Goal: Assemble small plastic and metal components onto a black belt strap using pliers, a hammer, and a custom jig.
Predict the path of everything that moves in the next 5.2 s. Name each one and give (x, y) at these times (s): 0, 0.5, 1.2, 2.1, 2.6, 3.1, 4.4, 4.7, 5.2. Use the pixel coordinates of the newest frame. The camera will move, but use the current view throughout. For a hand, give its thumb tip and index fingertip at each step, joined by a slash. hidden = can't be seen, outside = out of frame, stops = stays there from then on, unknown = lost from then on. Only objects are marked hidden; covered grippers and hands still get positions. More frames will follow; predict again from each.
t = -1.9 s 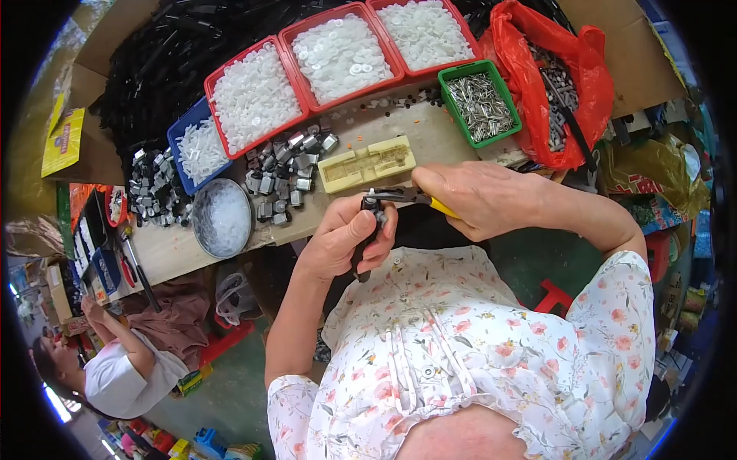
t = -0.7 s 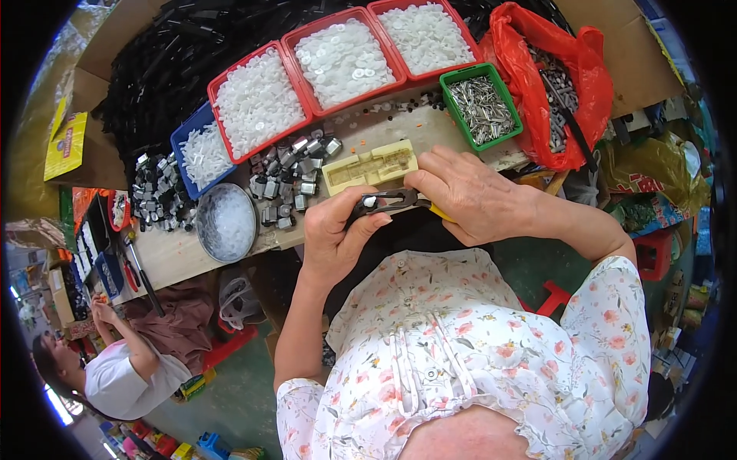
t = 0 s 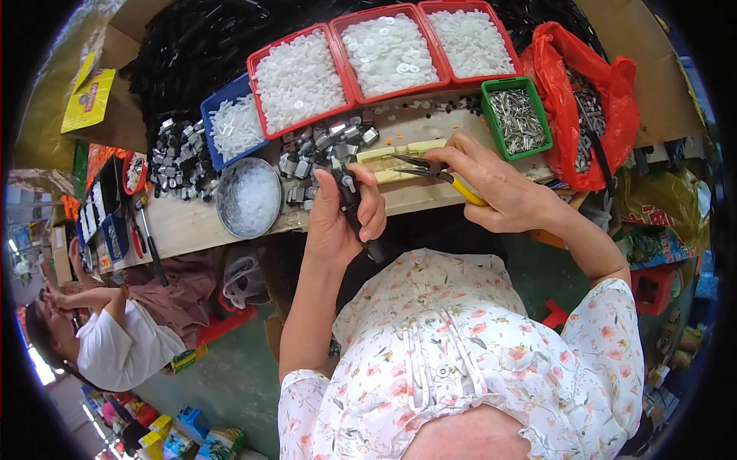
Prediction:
yellow-handled pliers: (442, 174) (434, 184) (439, 199) (437, 189) (435, 189) (425, 177) (424, 174) (429, 171) (422, 172)
black strap with metal end piece: (357, 214) (379, 213) (385, 235) (377, 197) (377, 193) (372, 188) (370, 177) (371, 176) (362, 181)
left hand: (309, 171)/(370, 177) (379, 197)/(396, 192) (378, 207)/(409, 229) (402, 204)/(394, 181) (406, 196)/(392, 180) (359, 181)/(381, 171) (383, 181)/(387, 170) (385, 181)/(387, 171) (376, 182)/(379, 172)
right hand: (473, 201)/(431, 154) (463, 206)/(421, 165) (471, 218)/(443, 192) (468, 208)/(433, 170) (459, 205)/(437, 177) (455, 197)/(421, 157) (459, 197)/(419, 150) (463, 196)/(425, 149) (459, 196)/(418, 149)

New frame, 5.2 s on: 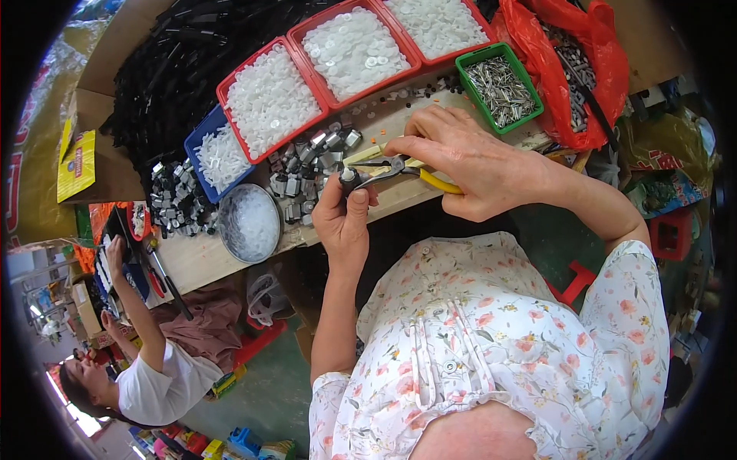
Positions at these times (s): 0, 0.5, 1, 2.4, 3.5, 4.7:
yellow-handled pliers: (408, 169) (408, 175) (394, 174) (433, 117) (446, 125) (446, 125)
black strap with metal end piece: (349, 190) (353, 190) (352, 189) (353, 193) (395, 149) (399, 148)
black-handled hammer: (592, 101) (592, 101) (592, 101) hidden (587, 75) (468, 151)
left hand: (361, 189)/(365, 176) (362, 194)/(371, 175) (363, 195)/(366, 175) (331, 180)/(366, 169) (395, 162)/(389, 141) (384, 171)/(395, 154)
right hand: (452, 184)/(398, 146) (449, 190)/(393, 155) (439, 184)/(389, 157) (447, 137)/(441, 110) (581, 70)/(584, 63) (469, 165)/(450, 139)

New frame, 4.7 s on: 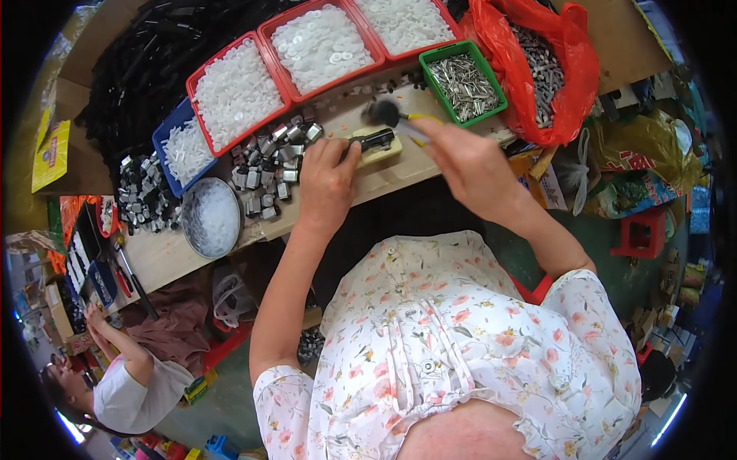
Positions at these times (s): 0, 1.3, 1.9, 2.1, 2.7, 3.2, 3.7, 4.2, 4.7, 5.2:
yellow-handled pliers: (409, 117) (409, 117) (403, 120) (410, 120) (383, 160) (381, 187) (372, 182) (335, 211) (339, 214) (393, 107)
black strap with metal end piece: (363, 143) (346, 155) (315, 191) (316, 194) (343, 190) (340, 243) (332, 237) (304, 260) (308, 263) hidden
black-handled hammer: (428, 140) (555, 88) (559, 95) stops
left hand: (346, 166)/(358, 149) (334, 153)/(343, 131) (314, 195)/(318, 157) (313, 182)/(320, 165) (341, 183)/(350, 190) (321, 218)/(352, 243) (308, 209)/(343, 235) (287, 240)/(320, 247) (297, 250)/(321, 254) (278, 291)/(272, 274)
right hand: (432, 158)/(413, 132) (509, 87)/(509, 79) (428, 142)/(427, 130) (434, 133)/(432, 128) (414, 168)/(403, 162) (422, 182)/(404, 179) (404, 182)/(388, 177) (377, 198)/(362, 197) (382, 198)/(371, 197) (423, 115)/(413, 108)

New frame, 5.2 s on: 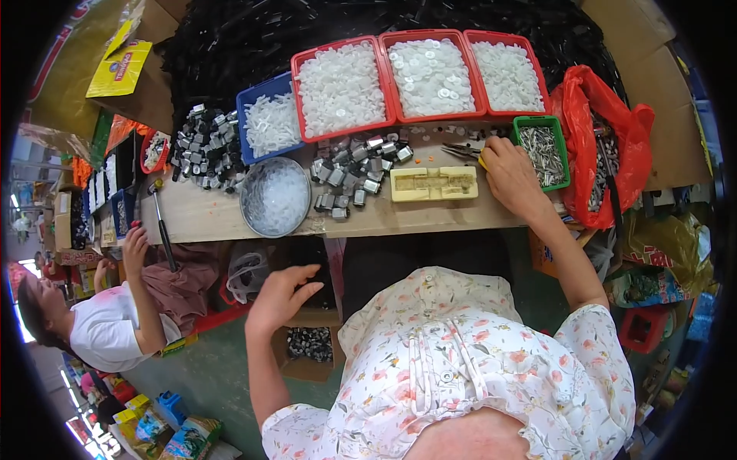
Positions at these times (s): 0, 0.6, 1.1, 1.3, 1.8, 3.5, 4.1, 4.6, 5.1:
black plastic strap: hidden hidden (264, 37) (317, 48) (447, 165) (432, 181) (432, 181) (432, 181) hidden
small silver metal end piece: hidden hidden hidden hidden hidden hidden (427, 151) (411, 161) (425, 186)
left hand: (316, 286)/(313, 268) (258, 67)/(264, 52) (266, 42)/(266, 34) (323, 51)/(325, 34) (439, 163)/(448, 151) (373, 183)/(382, 163) (400, 176)/(399, 150) (400, 173)/(411, 157) (409, 178)/(423, 187)
right hand: (496, 169)/(490, 160) (510, 172)/(504, 161) (536, 190)/(531, 181) (529, 188)/(524, 173) (462, 166)/(458, 146) (432, 158)/(419, 151) (440, 161)/(444, 149) (415, 180)/(421, 163) (438, 196)/(430, 174)

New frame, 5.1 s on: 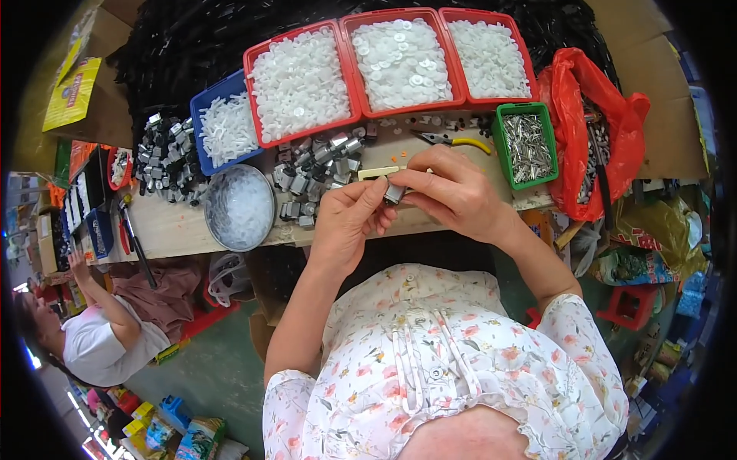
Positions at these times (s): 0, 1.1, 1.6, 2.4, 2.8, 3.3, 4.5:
black plastic strap: hidden (397, 184) (413, 182) stops
small silver metal end piece: (394, 193) (377, 183) (377, 184) (377, 184) (377, 184) (377, 184) hidden
small metal pin: hidden hidden hidden hidden (540, 143) (467, 120) (380, 164)
small white plastic part: hidden hidden hidden hidden hidden (314, 73) (373, 169)
left hand: (377, 180)/(394, 188) (364, 209)/(372, 186) (360, 190)/(358, 172) (332, 66)/(337, 60) (332, 68)/(332, 65) (311, 79)/(308, 72) (366, 176)/(365, 153)
right hand: (410, 199)/(400, 178) (386, 196)/(387, 176) (517, 141)/(520, 131) (538, 142)/(540, 139) (546, 145)/(548, 142) (480, 125)/(484, 122) (391, 170)/(392, 156)

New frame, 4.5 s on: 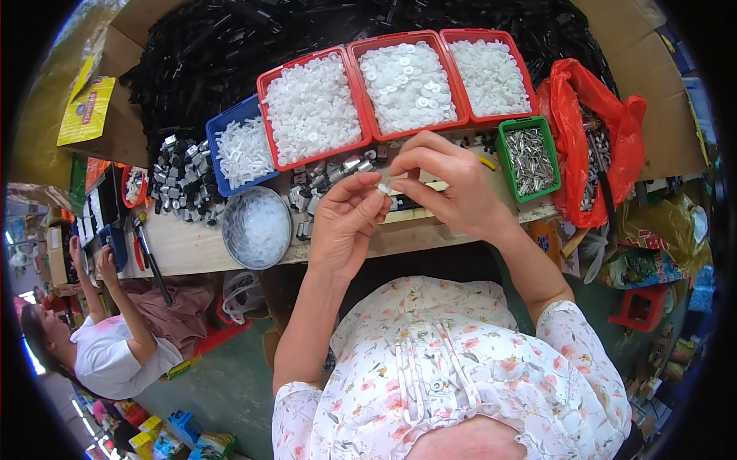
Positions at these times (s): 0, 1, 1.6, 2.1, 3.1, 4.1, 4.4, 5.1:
small metal pin: (389, 184) hidden (411, 198) (405, 200) hidden hidden hidden hidden
small white plastic part: (382, 189) (379, 205) (413, 199) (405, 202) (403, 199) (403, 200) (407, 201) hidden
left hand: (376, 196)/(375, 174) (387, 209)/(386, 189) (395, 230)/(388, 210) (401, 231)/(405, 210) (402, 224)/(405, 205) (379, 233)/(392, 215) (398, 263)/(412, 230) (441, 103)/(442, 93)
right hand: (399, 189)/(400, 177) (397, 201)/(392, 195) (425, 198)/(422, 189) (415, 199)/(412, 192) (439, 190)/(435, 183) (414, 198)/(414, 193) (428, 204)/(427, 194) (533, 150)/(533, 144)

